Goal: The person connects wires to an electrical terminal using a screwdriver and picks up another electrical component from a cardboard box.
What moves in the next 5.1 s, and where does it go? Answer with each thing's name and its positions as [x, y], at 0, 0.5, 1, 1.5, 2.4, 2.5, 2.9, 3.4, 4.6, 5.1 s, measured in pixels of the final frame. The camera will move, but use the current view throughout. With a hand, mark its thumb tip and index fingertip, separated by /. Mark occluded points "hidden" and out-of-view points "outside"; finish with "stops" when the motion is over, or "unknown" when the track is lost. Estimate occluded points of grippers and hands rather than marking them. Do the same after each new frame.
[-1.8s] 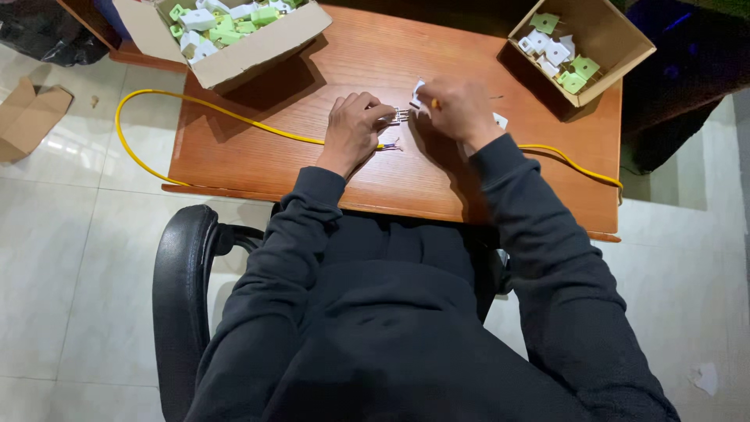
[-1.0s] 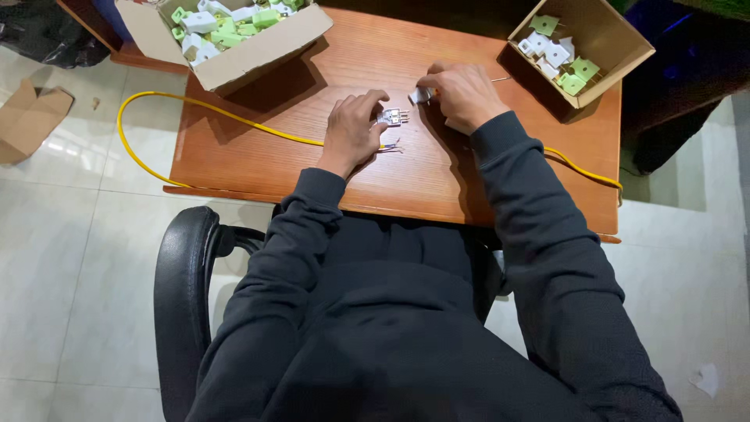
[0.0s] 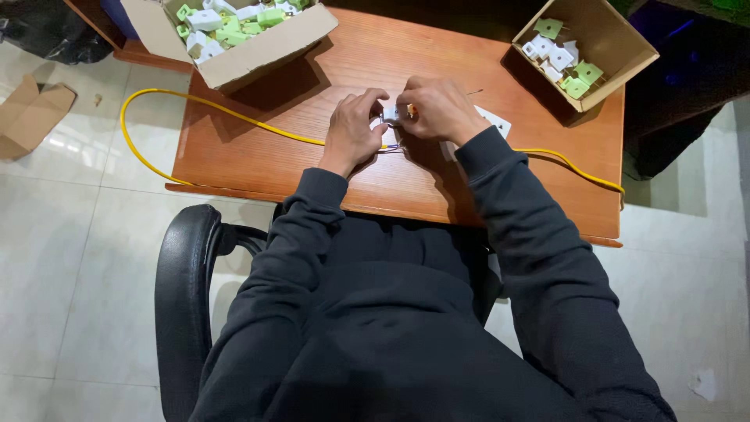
yellow and red screwdriver: [411, 111] [410, 114] [409, 113] [405, 111] [411, 108] [413, 108] [416, 97] hidden [428, 98] [430, 102]
white two-pin plug body: [391, 118] [390, 119] [389, 119] [388, 118] [387, 114] [387, 112] [386, 106] [395, 103] stops
left hand: [383, 127]/[387, 100] [388, 128]/[388, 113] [387, 126]/[386, 114] [391, 127]/[388, 108] [391, 123]/[390, 116] [390, 122]/[391, 115] [389, 111]/[386, 108] [394, 108]/[395, 98] [398, 108]/[394, 101] [403, 112]/[398, 106]
right hand: [404, 117]/[408, 116] [405, 126]/[402, 119] [398, 125]/[400, 117] [402, 125]/[399, 115] [393, 116]/[387, 87] [393, 117]/[393, 105] [391, 111]/[391, 90] [419, 118]/[414, 117] [393, 113]/[395, 103] [394, 113]/[399, 102]

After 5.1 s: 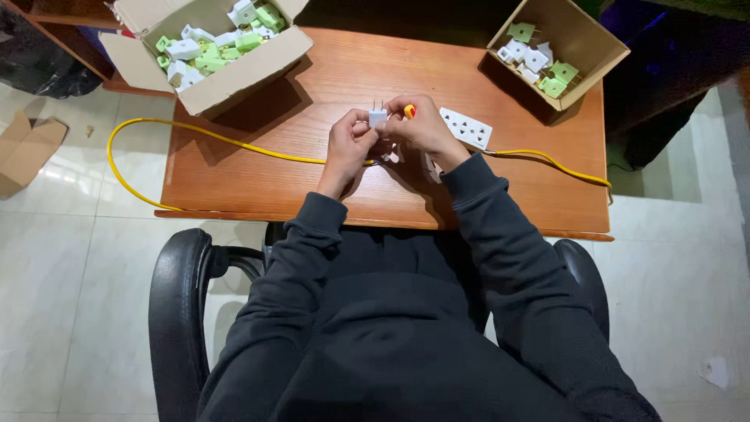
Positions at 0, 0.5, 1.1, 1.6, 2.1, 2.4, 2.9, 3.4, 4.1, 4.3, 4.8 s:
yellow and red screwdriver: [410, 113] [420, 115] [418, 133] stops
left hand: [385, 124]/[380, 118] [387, 135]/[381, 127] stops
right hand: [376, 125]/[380, 114] [410, 108]/[400, 98] [410, 138]/[417, 131] [407, 140]/[409, 132] [403, 144]/[418, 121] [406, 144]/[421, 124] [405, 146]/[429, 125] [410, 143]/[440, 133] [411, 137]/[432, 130] [411, 141]/[427, 122] [405, 143]/[432, 130]

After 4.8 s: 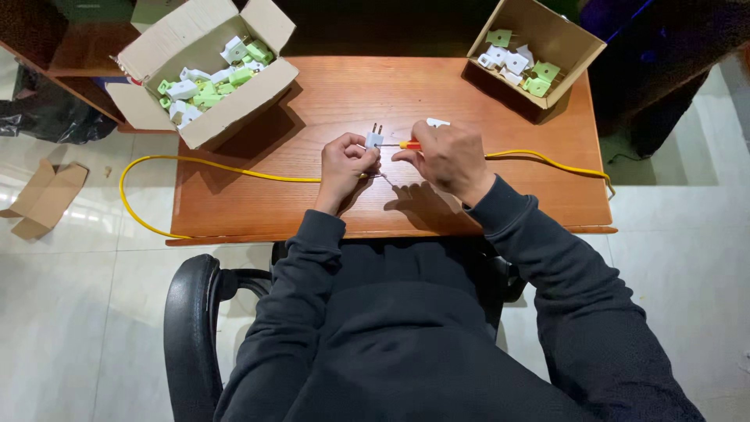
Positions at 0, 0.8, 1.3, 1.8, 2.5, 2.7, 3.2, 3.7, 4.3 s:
white two-pin plug body: [374, 140] [373, 139] [374, 141] [375, 141] [366, 129] [370, 131] [384, 148] [421, 115] hidden
white plug cover: [374, 140] [372, 139] [373, 141] [374, 141] [365, 129] [369, 131] [383, 148] [420, 115] hidden
left hand: [379, 153]/[372, 146] [376, 149]/[369, 144] [378, 151]/[371, 145] [378, 151]/[371, 144] [363, 137]/[361, 126] [362, 138]/[364, 125] [373, 143]/[371, 135] [371, 144]/[372, 128] [372, 147]/[369, 123]
right hand: [395, 156]/[419, 141] [396, 156]/[421, 140] [396, 154]/[420, 141] [398, 152]/[421, 144] [410, 159]/[395, 145] [409, 160]/[398, 141] [390, 156]/[390, 135] [424, 123]/[428, 123] [543, 51]/[539, 57]

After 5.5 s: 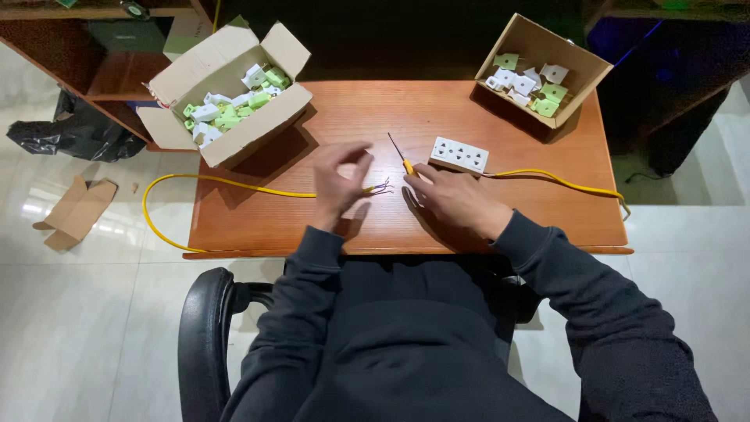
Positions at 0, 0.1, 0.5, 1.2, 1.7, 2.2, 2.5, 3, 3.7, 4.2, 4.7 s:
yellow and red screwdriver: [405, 163] [408, 162] [407, 165] [403, 173] [414, 188] [417, 185] [421, 191] [421, 191] [416, 181] [427, 166] [414, 180]
green two-pin plug: hidden hidden hidden [297, 97] [375, 159] [377, 162] [378, 164] [379, 163] [358, 169] [369, 160] [377, 161]
left hand: [377, 157]/[375, 146] [343, 130]/[344, 123] [251, 103]/[260, 87] [303, 104]/[289, 110] [374, 158]/[366, 145] [384, 167]/[380, 161] [386, 170]/[382, 165] [389, 168]/[383, 164] [380, 165]/[380, 152] [372, 156]/[373, 157] [378, 160]/[384, 157]
right hand: [423, 204]/[406, 181] [423, 207]/[403, 179] [422, 208]/[407, 181] [417, 213]/[409, 185] [430, 204]/[428, 200] [420, 207]/[418, 196] [520, 326]/[440, 304] [426, 350]/[394, 352] [422, 207]/[422, 188] [442, 184]/[427, 168] [426, 186]/[416, 179]

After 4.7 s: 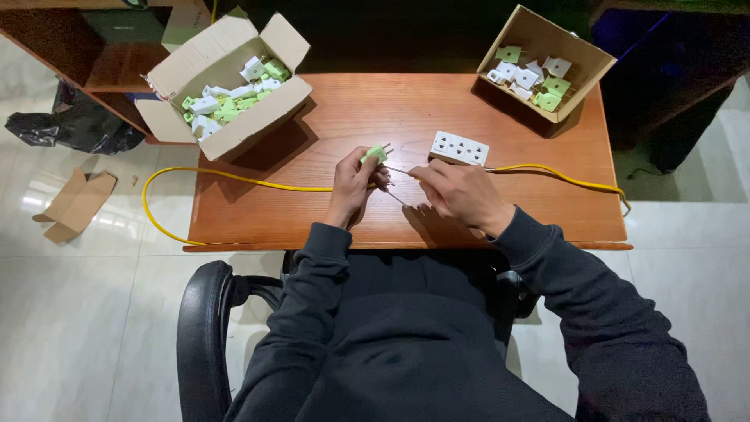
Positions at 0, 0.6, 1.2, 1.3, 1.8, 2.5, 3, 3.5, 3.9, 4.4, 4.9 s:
yellow and red screwdriver: [412, 175] [417, 165] [417, 167] [417, 167] [418, 161] stops
green two-pin plug: [375, 155] [382, 150] [385, 155] stops
left hand: [376, 154]/[383, 151] [385, 163]/[388, 147] [386, 167]/[385, 156] [386, 167]/[385, 158] [388, 165]/[387, 160] stops
right hand: [424, 180]/[414, 173] [425, 171]/[417, 165] [422, 168]/[421, 171] [421, 167]/[418, 164] [413, 163]/[436, 164] [409, 161]/[403, 149] [421, 158]/[415, 138] [416, 162]/[413, 137] [428, 160]/[406, 136] [420, 160]/[410, 134] [416, 171]/[401, 139]

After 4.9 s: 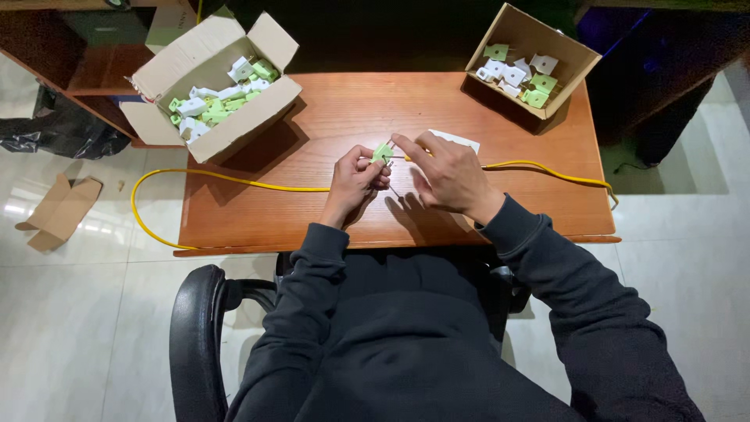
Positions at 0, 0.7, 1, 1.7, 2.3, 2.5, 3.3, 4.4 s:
yellow and red screwdriver: [410, 158] [411, 159] [411, 159] [410, 160] [408, 168] [400, 174] hidden hidden
right hand: [408, 169]/[393, 137] [408, 172]/[393, 141] [417, 166]/[396, 143] [406, 168]/[396, 142] [411, 175]/[408, 170] [402, 189]/[404, 181] [382, 174]/[376, 147] [382, 175]/[378, 146]

